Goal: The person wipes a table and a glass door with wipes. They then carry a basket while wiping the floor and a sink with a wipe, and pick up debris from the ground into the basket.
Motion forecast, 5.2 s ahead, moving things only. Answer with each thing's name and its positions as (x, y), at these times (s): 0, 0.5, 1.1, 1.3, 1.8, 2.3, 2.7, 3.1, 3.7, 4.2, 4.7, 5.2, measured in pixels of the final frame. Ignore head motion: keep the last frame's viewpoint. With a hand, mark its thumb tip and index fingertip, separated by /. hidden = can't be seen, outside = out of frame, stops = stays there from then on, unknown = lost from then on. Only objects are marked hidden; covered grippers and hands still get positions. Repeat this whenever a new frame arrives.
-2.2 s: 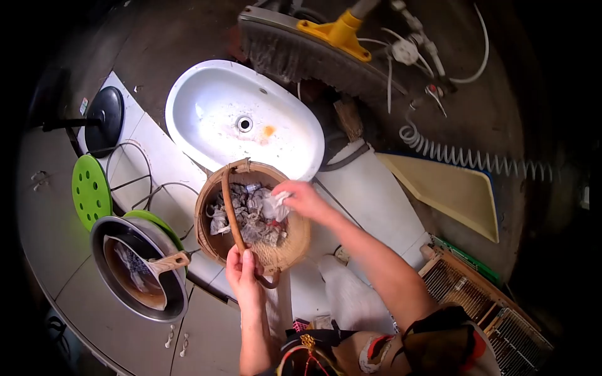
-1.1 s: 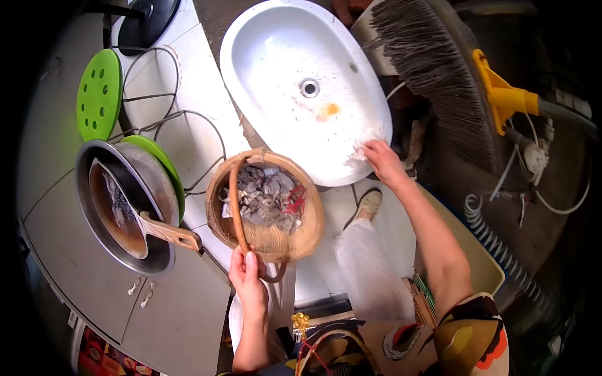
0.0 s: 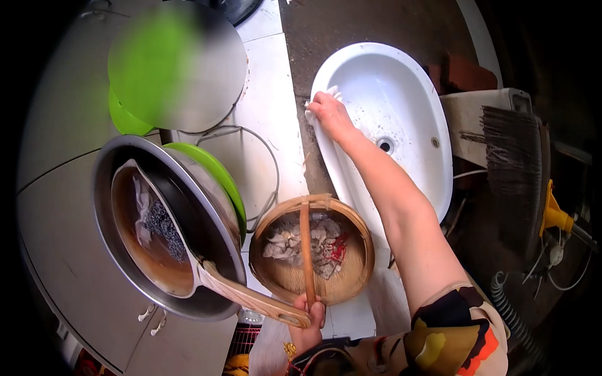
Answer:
woven basket with handle: (311, 252) (311, 249) (318, 256) (320, 261) (327, 266) (333, 264) (334, 264) (323, 254) (317, 244) (318, 251) stops
crumpled white wipe: (320, 103) (369, 46) (437, 116) (445, 145) (403, 238) (405, 237) (424, 187) (368, 194) (372, 107) (372, 165) (375, 144) (391, 170)
left hand: (319, 304)/(317, 299) (320, 304)/(316, 299) (307, 301)/(307, 298) (306, 304)/(308, 302) (317, 309)/(318, 307) (313, 306)/(316, 303) (318, 311)/(321, 309) (311, 303)/(313, 301) (306, 295)/(305, 293) (300, 296)/(302, 294) stops
right hand: (314, 109)/(316, 107) (369, 52)/(366, 41) (432, 125)/(430, 119) (435, 161)/(436, 159) (398, 242)/(397, 237) (409, 238)/(408, 236) (427, 192)/(428, 192) (367, 196)/(366, 197) (377, 118)/(370, 111) (381, 170)/(378, 168) (383, 146)/(379, 143) (395, 175)/(393, 164)

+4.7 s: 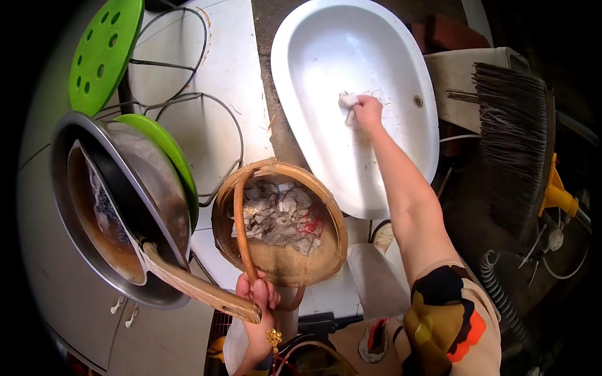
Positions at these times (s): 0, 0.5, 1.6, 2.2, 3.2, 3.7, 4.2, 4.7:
crumpled white wipe: (349, 103) (368, 132) (300, 59) (348, 184) (386, 158) (362, 92) (334, 129) (400, 158)
right hand: (359, 106)/(354, 102) (372, 137)/(370, 125) (300, 66)/(301, 60) (349, 180)/(346, 176) (391, 155)/(390, 152) (370, 91)/(372, 89) (338, 124)/(338, 122) (399, 160)/(398, 157)

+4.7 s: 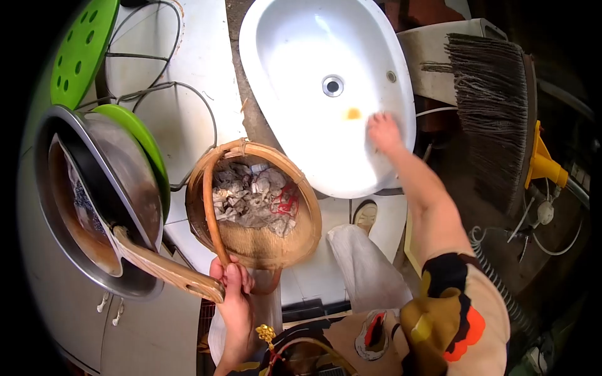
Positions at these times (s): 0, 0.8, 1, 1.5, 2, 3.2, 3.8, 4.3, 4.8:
woven basket with handle: (254, 205) (257, 209) (256, 209) (269, 220) (316, 259) (294, 233) (303, 234) (312, 234) (309, 230)
crumpled white wipe: (375, 134) (376, 165) (375, 172) (381, 172) (307, 174) (247, 8) outside (395, 70) outside
left hand: (231, 264)/(235, 259) (234, 264)/(238, 260) (232, 265)/(237, 260) (260, 290)/(261, 287) (293, 296)/(296, 297) (295, 262)/(297, 265) (297, 259)/(299, 263) (295, 258)/(298, 265) (295, 256)/(297, 260)
right hand: (375, 136)/(374, 135) (377, 162)/(376, 161) (373, 168)/(374, 167) (386, 176)/(383, 175) (315, 167)/(313, 162) (256, 11)/(265, 9) outside (404, 66)/(406, 58) outside

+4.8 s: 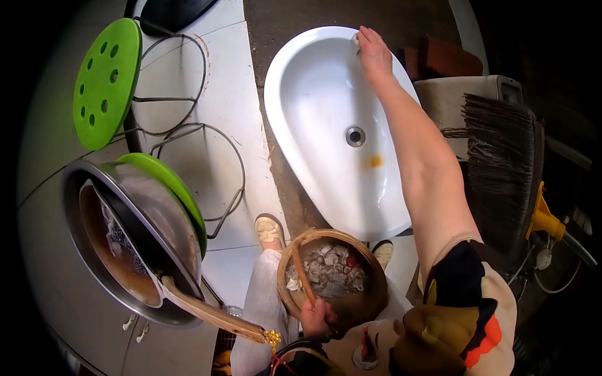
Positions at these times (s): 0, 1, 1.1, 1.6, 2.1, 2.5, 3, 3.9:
woven basket with handle: (331, 277) (320, 279) (320, 280) (322, 280) (318, 282) (313, 283) (312, 280) (323, 280)
crumpled white wipe: (357, 40) (300, 122) (294, 111) (377, 112) (366, 70) (385, 91) (314, 58) (385, 113)
right hand: (362, 44)/(361, 32) (298, 123)/(301, 117) (298, 112)/(299, 107) (387, 119)/(388, 117) (380, 76)/(377, 73) (394, 91)/(394, 90) (312, 60)/(319, 55) (391, 127)/(390, 123)

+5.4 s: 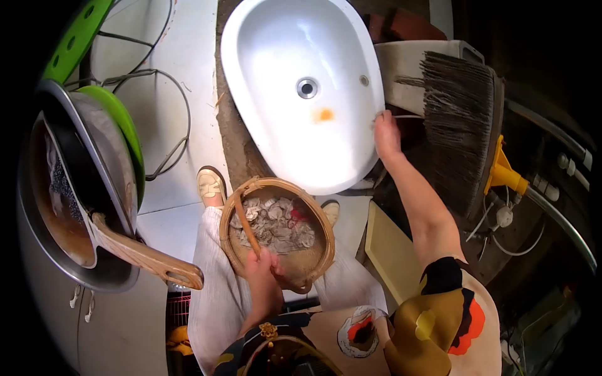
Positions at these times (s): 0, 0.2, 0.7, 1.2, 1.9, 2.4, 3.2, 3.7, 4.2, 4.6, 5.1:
crumpled white wipe: (379, 118) (374, 155) (359, 97) (361, 124) (346, 131) (315, 100) (271, 43) (268, 98) (269, 134) (322, 96) (354, 128)
right hand: (380, 123)/(380, 120) (377, 154)/(377, 151) (366, 114)/(365, 111) (366, 133)/(365, 131) (347, 138)/(346, 136) (321, 105)/(322, 102) (276, 45)/(276, 38) (267, 86)/(267, 82) (267, 136)/(272, 129) (325, 100)/(324, 101) (356, 134)/(355, 135)

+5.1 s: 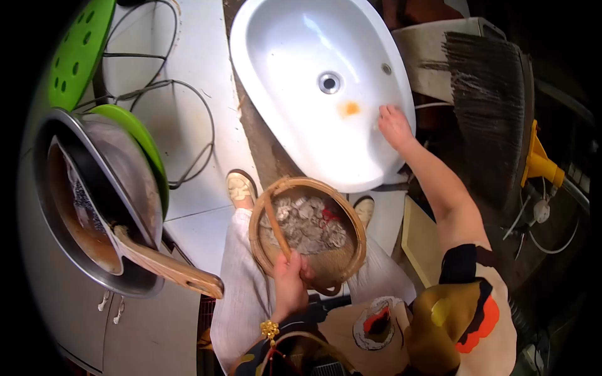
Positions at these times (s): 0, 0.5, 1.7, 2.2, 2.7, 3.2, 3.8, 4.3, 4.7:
woven basket with handle: (308, 232) (301, 242) (277, 235) (281, 234) (342, 287) hidden hidden hidden hidden
crumpled white wipe: (382, 120) (323, 158) (226, 109) (204, 105) (575, 206) hidden hidden hidden hidden
left hand: (295, 250)/(297, 258) (301, 262)/(303, 267) (309, 279)/(317, 284) (320, 278)/(323, 282) (387, 324)/(385, 321) unknown
right hand: (385, 127)/(384, 128) (325, 168)/(322, 161) (235, 109)/(235, 105) (213, 109)/(215, 102) (569, 231)/(568, 158) unknown

